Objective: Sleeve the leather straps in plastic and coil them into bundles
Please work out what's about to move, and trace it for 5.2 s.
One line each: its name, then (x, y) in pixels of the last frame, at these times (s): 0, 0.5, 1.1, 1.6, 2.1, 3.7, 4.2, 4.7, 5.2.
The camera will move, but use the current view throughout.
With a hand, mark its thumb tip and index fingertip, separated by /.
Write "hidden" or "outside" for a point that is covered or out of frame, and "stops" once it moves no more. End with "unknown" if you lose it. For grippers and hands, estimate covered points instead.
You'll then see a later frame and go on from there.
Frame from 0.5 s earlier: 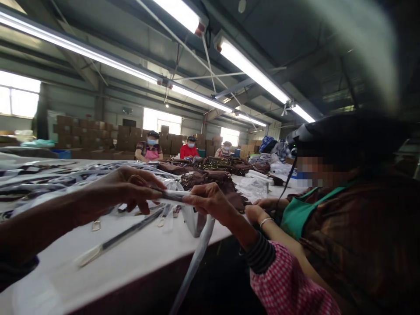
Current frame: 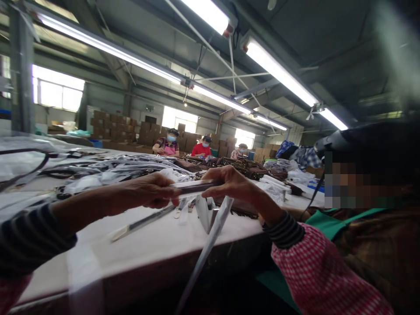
leather strap in a clear plastic sleeve: (197, 186) (188, 185) (173, 184) (178, 238) (171, 223) (161, 206) (156, 196) (168, 215) (173, 193)
left hand: (186, 195)/(179, 207) (173, 207)/(180, 216) (178, 176)/(183, 184) (160, 233)/(156, 246) (163, 225)/(151, 254) unknown
right hand: (203, 195)/(204, 189) (199, 172)/(192, 171) (174, 186)/(171, 199) (171, 243)/(172, 242) (177, 218)/(177, 220) (170, 215)/(168, 207) (163, 241)/(157, 252) (177, 210)/(177, 217) (177, 212)/(167, 224)

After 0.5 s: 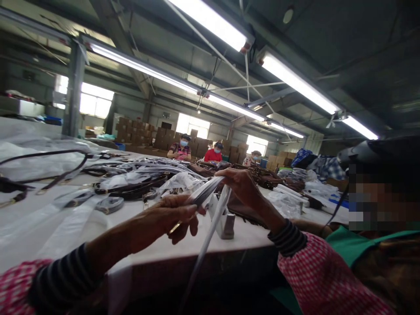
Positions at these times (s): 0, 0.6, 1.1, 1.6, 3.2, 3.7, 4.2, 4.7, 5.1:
leather strap in a clear plastic sleeve: (210, 188) (197, 186) (199, 236) (194, 221) (184, 205) (180, 196) (191, 214) (195, 194) (184, 203)
left hand: (199, 205)/(203, 215) (206, 179)/(208, 187) (182, 230)/(178, 241) (188, 221)/(177, 246) unknown
right hand: (219, 177)/(212, 176) (196, 189)/(192, 200) (194, 239)/(193, 239) (199, 217)/(197, 219) (192, 214)/(188, 207) (186, 237)/(179, 247) (198, 210)/(197, 217) (197, 212)/(188, 223) (194, 237)/(181, 253)

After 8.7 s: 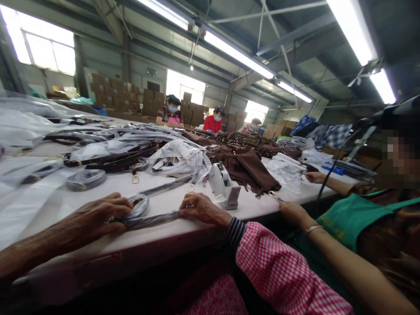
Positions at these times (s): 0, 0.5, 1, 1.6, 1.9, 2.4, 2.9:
right hand: (178, 214)/(179, 214) (165, 215)/(167, 206) (128, 225)/(141, 221) (133, 225)/(140, 221) (146, 223)/(154, 223) (155, 224)/(163, 220) (141, 224)/(142, 221)

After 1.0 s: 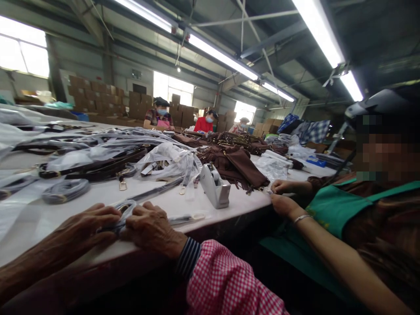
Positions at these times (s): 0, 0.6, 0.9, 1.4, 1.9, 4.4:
leather strap in a clear plastic sleeve: (125, 215) (124, 216) (125, 218) (127, 215) (123, 217) (140, 186)
left hand: (115, 231)/(122, 227) (117, 229)/(122, 226) (115, 231)/(123, 225) (116, 229)/(123, 224) (117, 229)/(126, 226) (137, 179)/(139, 177)
right hand: (116, 235)/(130, 229) (122, 234)/(130, 230) (136, 231)/(144, 230) (145, 230)/(154, 225) (130, 233)/(131, 229) (192, 189)/(189, 190)

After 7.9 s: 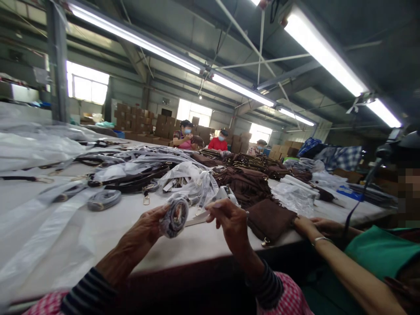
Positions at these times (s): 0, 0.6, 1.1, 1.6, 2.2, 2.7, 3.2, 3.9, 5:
leather strap in a clear plastic sleeve: (175, 217) (177, 239) (176, 243) (190, 239) (190, 241) (188, 239) (190, 234) (190, 238) (184, 230)
white paper strip: (202, 214) (195, 258) (193, 255) (192, 239) (190, 237) (189, 235) hidden hidden (186, 228)
left hand: (173, 206)/(178, 206) (179, 227)/(182, 225) (181, 233)/(181, 234) (197, 246)/(193, 248) (192, 246)/(192, 235) (192, 245)/(192, 217) (193, 244)/(190, 245) (192, 248)/(199, 243) (191, 231)/(187, 236)
right hand: (209, 206)/(211, 210) (210, 298)/(201, 310) (205, 282)/(192, 295) (198, 249)/(194, 256) (193, 238)/(192, 247) (190, 241)/(191, 237) (190, 234)/(195, 238) (187, 244)/(190, 240) (195, 237)/(192, 236)

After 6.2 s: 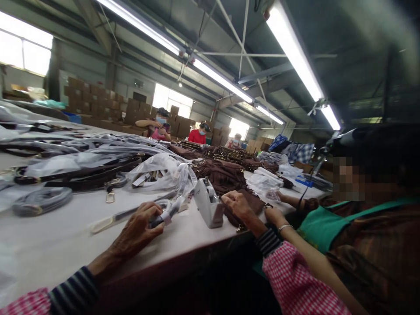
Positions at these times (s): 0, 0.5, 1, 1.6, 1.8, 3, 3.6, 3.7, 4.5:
leather strap in a clear plastic sleeve: (164, 214) (160, 211) (158, 207) (156, 208) (157, 207) (160, 207) (150, 217) (147, 219) (162, 236)
white paper strip: (167, 215) (164, 213) (160, 207) (160, 208) (161, 207) (161, 208) (155, 203) (155, 202) hidden
piece of clear tape: hidden hidden (222, 218) (167, 209) (164, 208) hidden hidden hidden hidden
left hand: (162, 222)/(162, 220) (163, 217)/(161, 216) (160, 210)/(160, 213) (160, 211)/(160, 213) (161, 210)/(160, 213) (163, 212)/(160, 216) (156, 202)/(153, 211) (154, 202)/(155, 210) (124, 190)/(138, 210)

